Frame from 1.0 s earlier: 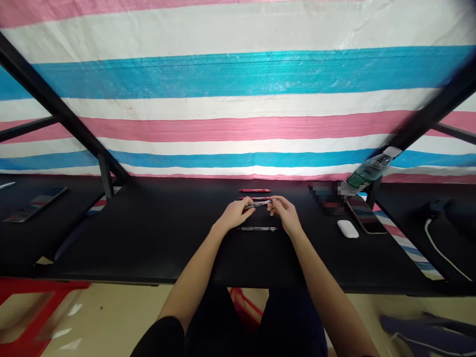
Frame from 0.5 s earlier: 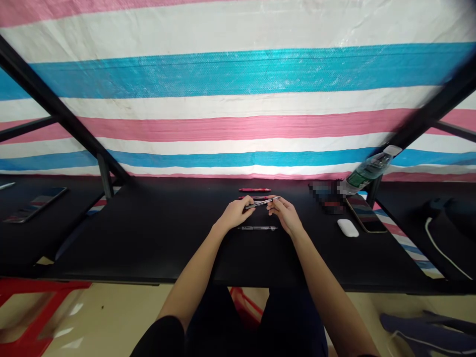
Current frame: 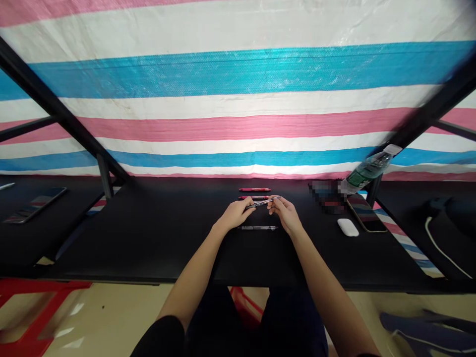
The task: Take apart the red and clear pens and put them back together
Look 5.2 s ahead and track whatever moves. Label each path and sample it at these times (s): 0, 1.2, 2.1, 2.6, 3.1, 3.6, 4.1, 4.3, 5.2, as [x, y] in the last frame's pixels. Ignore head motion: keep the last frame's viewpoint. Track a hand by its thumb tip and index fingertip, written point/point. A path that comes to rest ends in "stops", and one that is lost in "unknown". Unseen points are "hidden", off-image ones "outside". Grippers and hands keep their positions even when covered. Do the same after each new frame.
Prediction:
clear pen (barrel): [262, 202] [266, 200] [273, 199] [274, 198] [277, 198] [279, 198] [277, 200] [277, 200] [278, 194]
gray pen grip section: [250, 205] [254, 203] [249, 203] [248, 203] [245, 201] [243, 201] [242, 201] [242, 201] [242, 197]
left hand: [255, 209]/[254, 210] [253, 204]/[253, 209] [252, 206]/[250, 202] [253, 205]/[249, 203] [247, 200]/[245, 201] [243, 202]/[242, 201] [242, 200]/[241, 200] [242, 200]/[241, 199] [243, 200]/[243, 196]
right hand: [273, 198]/[269, 199] [278, 196]/[273, 196] [278, 196]/[273, 197] [278, 196]/[273, 196] [286, 194]/[283, 194] [287, 196]/[284, 195] [283, 197]/[280, 197] [283, 197]/[280, 197] [280, 196]/[276, 195]

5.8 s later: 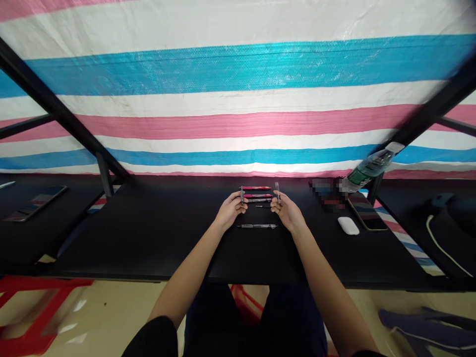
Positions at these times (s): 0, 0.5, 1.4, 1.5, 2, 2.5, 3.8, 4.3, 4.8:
clear pen (barrel): [277, 192] [278, 191] [281, 189] [285, 189] [283, 197] [282, 201] [268, 195] [268, 196] [268, 199]
thin pen ink refill: [264, 206] [264, 206] [264, 206] [264, 206] [264, 206] [264, 206] [265, 192] [264, 192] [260, 196]
left hand: [244, 199]/[244, 194] [246, 200]/[244, 194] [245, 199]/[244, 194] [245, 199]/[244, 193] [244, 199]/[244, 194] [244, 199]/[245, 195] [243, 195]/[241, 194] [244, 195]/[244, 198] [245, 195]/[244, 203]
right hand: [279, 196]/[276, 192] [278, 196]/[275, 191] [280, 196]/[277, 189] [283, 195]/[282, 189] [286, 201]/[285, 201] [284, 201]/[283, 200] [272, 198]/[271, 199] [274, 199]/[273, 198] [271, 200]/[268, 198]

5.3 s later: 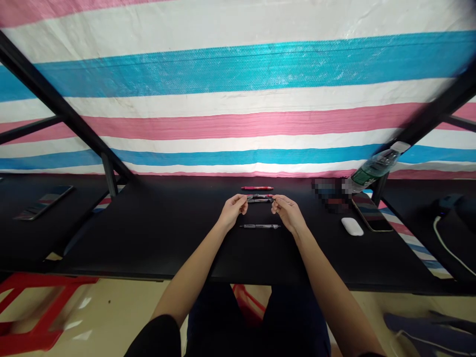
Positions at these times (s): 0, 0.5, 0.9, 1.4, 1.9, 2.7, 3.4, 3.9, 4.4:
clear pen (barrel): [271, 199] [272, 199] [268, 199] [284, 200] [285, 200] [277, 194] [268, 197] [263, 200] [262, 201]
thin pen ink refill: [261, 196] [261, 197] [262, 200] [250, 183] [255, 186] [260, 192] hidden hidden hidden
left hand: [247, 196]/[247, 202] [249, 200]/[249, 198] [255, 204]/[254, 203] [241, 190]/[245, 200] [245, 195]/[245, 198] [247, 197]/[245, 199] [247, 196]/[245, 202] [250, 200]/[248, 198] [247, 195]/[246, 206]
right hand: [277, 199]/[273, 198] [276, 199]/[273, 198] [274, 198]/[266, 199] [285, 202]/[282, 197] [288, 204]/[289, 204] [280, 196]/[277, 194] [277, 197]/[274, 194] [277, 196]/[278, 209] [276, 196]/[278, 208]

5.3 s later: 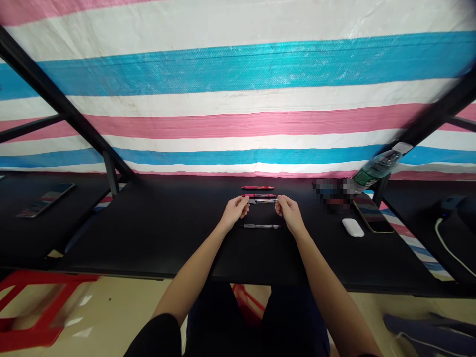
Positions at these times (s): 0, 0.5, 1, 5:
clear pen (barrel): [263, 201] [264, 201] [265, 201] [279, 212]
left hand: [250, 196]/[248, 208] [250, 197]/[249, 208] [252, 199]/[251, 207] [231, 341]/[244, 331]
right hand: [277, 196]/[279, 207] [278, 195]/[279, 207] [279, 195]/[281, 207] [291, 190]/[283, 191]

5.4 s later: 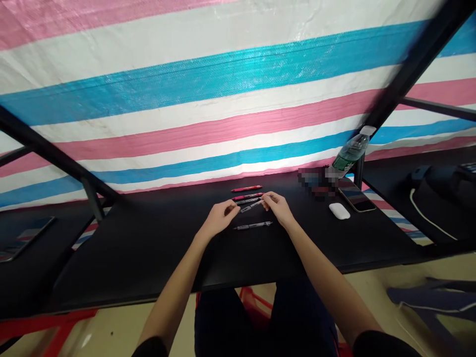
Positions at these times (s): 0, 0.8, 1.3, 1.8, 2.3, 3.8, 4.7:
clear pen (barrel): [253, 225] [253, 225] [248, 230] [247, 218] stops
right hand: [263, 195]/[262, 200] [262, 203]/[261, 203] [250, 229]/[251, 225] [252, 218]/[253, 219] [251, 214]/[249, 217] stops

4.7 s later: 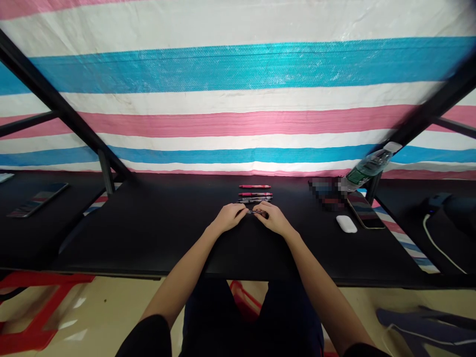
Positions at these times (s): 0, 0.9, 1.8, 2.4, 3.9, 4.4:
clear pen (barrel): [251, 211] [264, 208] [264, 205] [265, 202] [279, 196] [276, 196]
gray pen grip section: hidden [241, 205] [240, 204] [241, 202] [235, 197] [236, 195]
left hand: [247, 211]/[247, 215] [241, 206]/[244, 205] [239, 206]/[241, 204] [241, 204]/[242, 205] [235, 196]/[237, 194] [238, 198]/[238, 192]
right hand: [256, 214]/[253, 213] [265, 211]/[261, 209] [266, 208]/[263, 210] [265, 206]/[260, 204] [280, 193]/[274, 189] [274, 196]/[273, 190]

